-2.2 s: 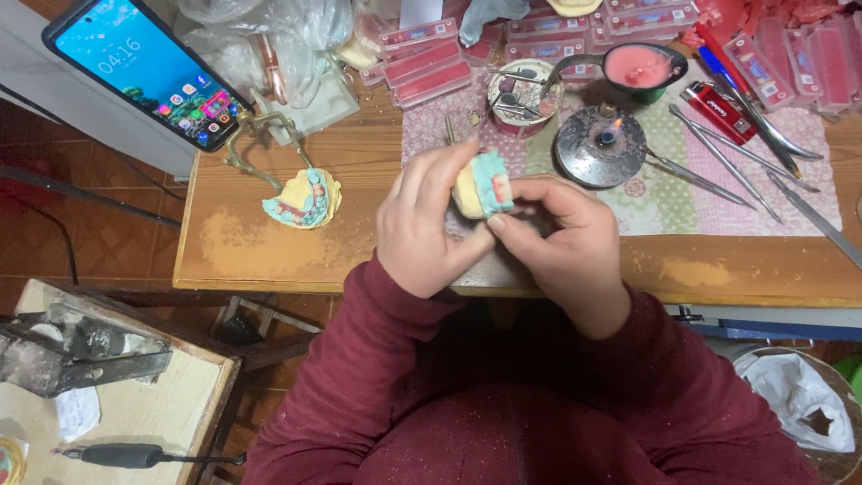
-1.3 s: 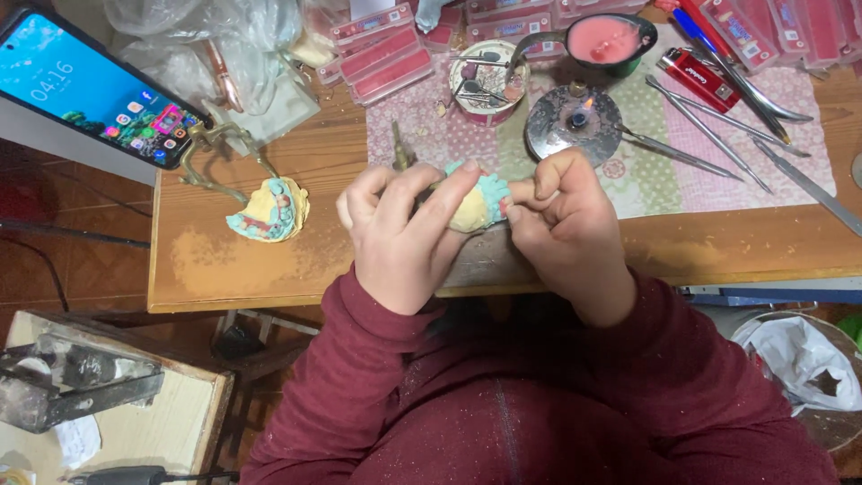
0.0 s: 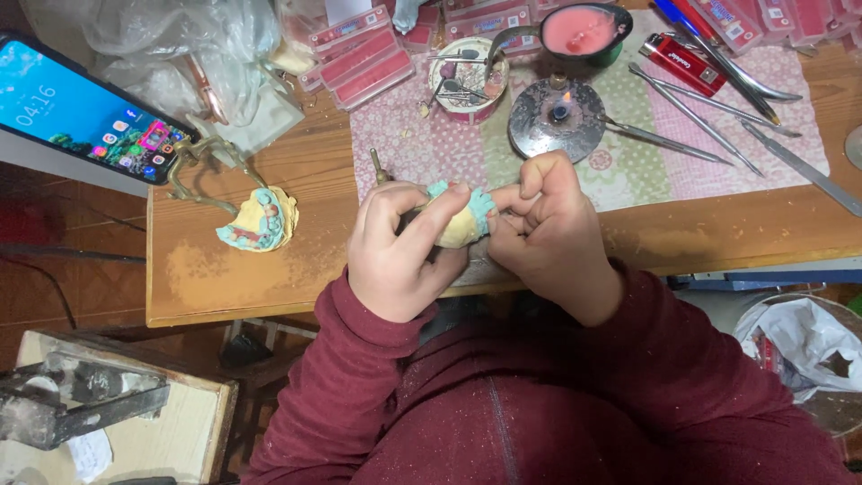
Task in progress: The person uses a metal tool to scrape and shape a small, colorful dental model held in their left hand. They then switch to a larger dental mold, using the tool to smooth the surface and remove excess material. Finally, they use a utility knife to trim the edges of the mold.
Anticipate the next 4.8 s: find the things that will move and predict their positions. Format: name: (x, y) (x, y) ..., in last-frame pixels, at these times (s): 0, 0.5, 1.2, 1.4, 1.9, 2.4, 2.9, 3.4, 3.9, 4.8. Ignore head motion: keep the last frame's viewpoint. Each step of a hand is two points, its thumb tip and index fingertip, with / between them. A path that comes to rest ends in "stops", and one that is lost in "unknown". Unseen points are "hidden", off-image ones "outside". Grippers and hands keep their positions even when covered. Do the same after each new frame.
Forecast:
teal and yellow dental cast on brass hinge: (462, 217) (461, 218) (462, 219) (401, 240) (414, 222) (395, 225) (402, 225) (449, 265) (466, 272) (456, 275)
pink wax denture: hidden hidden hidden (528, 215) (526, 173) (570, 196) (586, 199) hidden hidden hidden
left hand: (450, 240)/(461, 190) (448, 242)/(459, 193) (449, 246)/(460, 195) (417, 238)/(379, 200) (432, 236)/(402, 198) (428, 254)/(377, 187) (366, 253)/(385, 164) (478, 307)/(470, 215) (479, 308)/(475, 228) (422, 275)/(453, 226)
right hand: (489, 222)/(524, 192) (487, 225)/(525, 195) (490, 227)/(527, 199) (559, 171)/(594, 162) (545, 184)/(586, 160) (592, 204)/(635, 213) (601, 220)/(616, 216) (456, 286)/(443, 263) (525, 223)/(525, 217) (505, 252)/(506, 234)

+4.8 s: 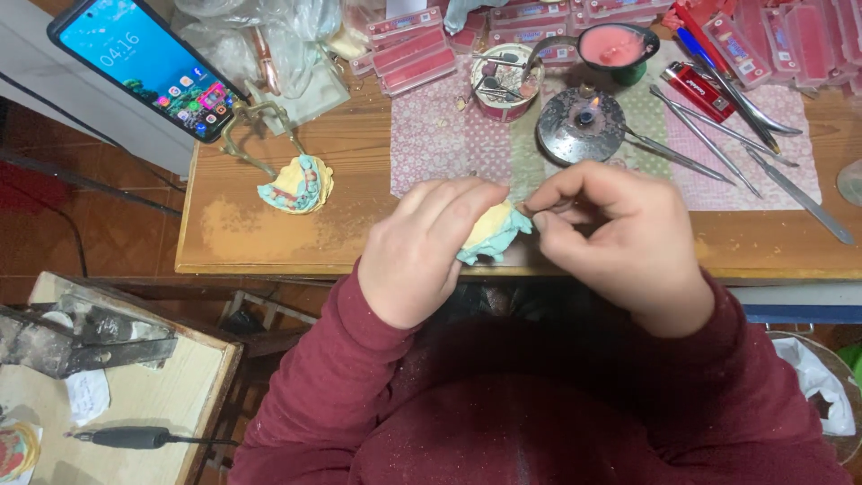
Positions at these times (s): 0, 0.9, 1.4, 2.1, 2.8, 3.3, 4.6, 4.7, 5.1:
teal and yellow dental cast on brass hinge: (493, 232) (496, 224) (473, 212) (484, 224) (483, 225) (473, 220) (433, 158) (431, 157) (457, 159)
left hand: (459, 232)/(498, 184) (466, 224)/(495, 177) (494, 252)/(478, 173) (487, 239)/(489, 181) (489, 254)/(495, 187) (488, 261)/(483, 184) (458, 193)/(429, 136) (460, 191)/(425, 133) (480, 191)/(445, 135)
right hand: (536, 222)/(539, 205) (526, 211)/(539, 208) (509, 226)/(525, 185) (489, 243)/(502, 201) (475, 252)/(507, 206) (515, 237)/(531, 194) (537, 233)/(537, 216) (537, 230)/(540, 220) (722, 192)/(727, 192)

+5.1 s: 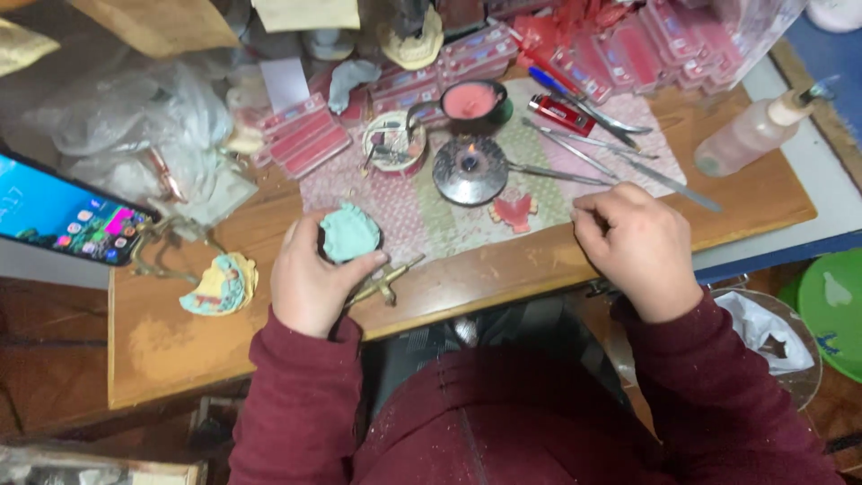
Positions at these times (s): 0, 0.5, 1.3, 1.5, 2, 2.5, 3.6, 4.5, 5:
teal and yellow dental cast on brass hinge: (350, 234) (369, 257) (374, 269) stops
red glue box: hidden hidden (497, 8) (393, 353) (316, 463) (288, 456) (312, 474) (393, 394) (388, 451)
left hand: (381, 257)/(335, 216) (383, 291)/(328, 212) (355, 306)/(274, 245) (425, 352)/(356, 279) (353, 445)/(335, 432) (328, 441)/(306, 435) (339, 483)/(318, 465) (356, 425)/(345, 417) (383, 447)/(384, 407)
right hand: (579, 207)/(584, 206) outside (532, 30)/outside (459, 342)/(435, 315) (354, 479)/(319, 455) outside/(317, 470) (364, 464)/(342, 455) (446, 364)/(433, 351) unknown

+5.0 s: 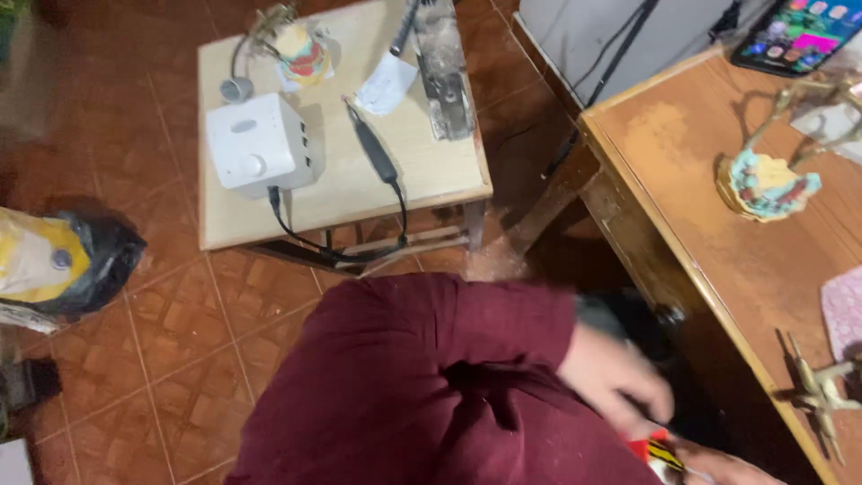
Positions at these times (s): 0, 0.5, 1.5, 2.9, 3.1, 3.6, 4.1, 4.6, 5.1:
teal and yellow dental cast on brass hinge: (828, 384) (828, 384) (828, 384) (828, 384) (828, 384) (828, 384) outside (845, 351) outside
red glue box: (646, 445) (671, 351) (676, 144) stops
left hand: (648, 438)/(671, 418) (644, 364)/(676, 337) outside outside outside outside (854, 423)/outside (848, 417)/outside (856, 468)/outside

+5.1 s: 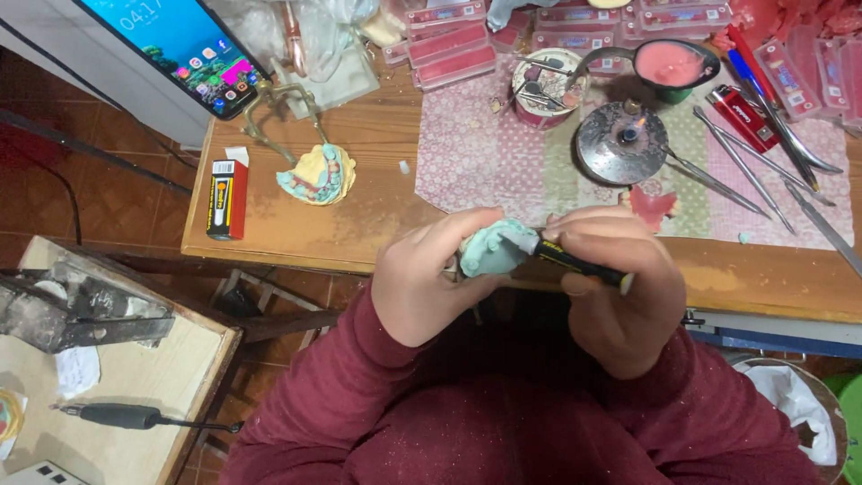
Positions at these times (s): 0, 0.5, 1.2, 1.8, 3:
teal and yellow dental cast on brass hinge: (497, 249) (495, 248) (495, 250) (495, 249) (472, 217)
left hand: (496, 279)/(494, 212) (499, 273)/(494, 212) (497, 275)/(496, 214) (498, 272)/(495, 214) (483, 256)/(456, 183)
right hand: (569, 265)/(578, 238) (565, 263)/(575, 241) (563, 262)/(574, 243) (577, 264)/(585, 242) (566, 268)/(595, 248)

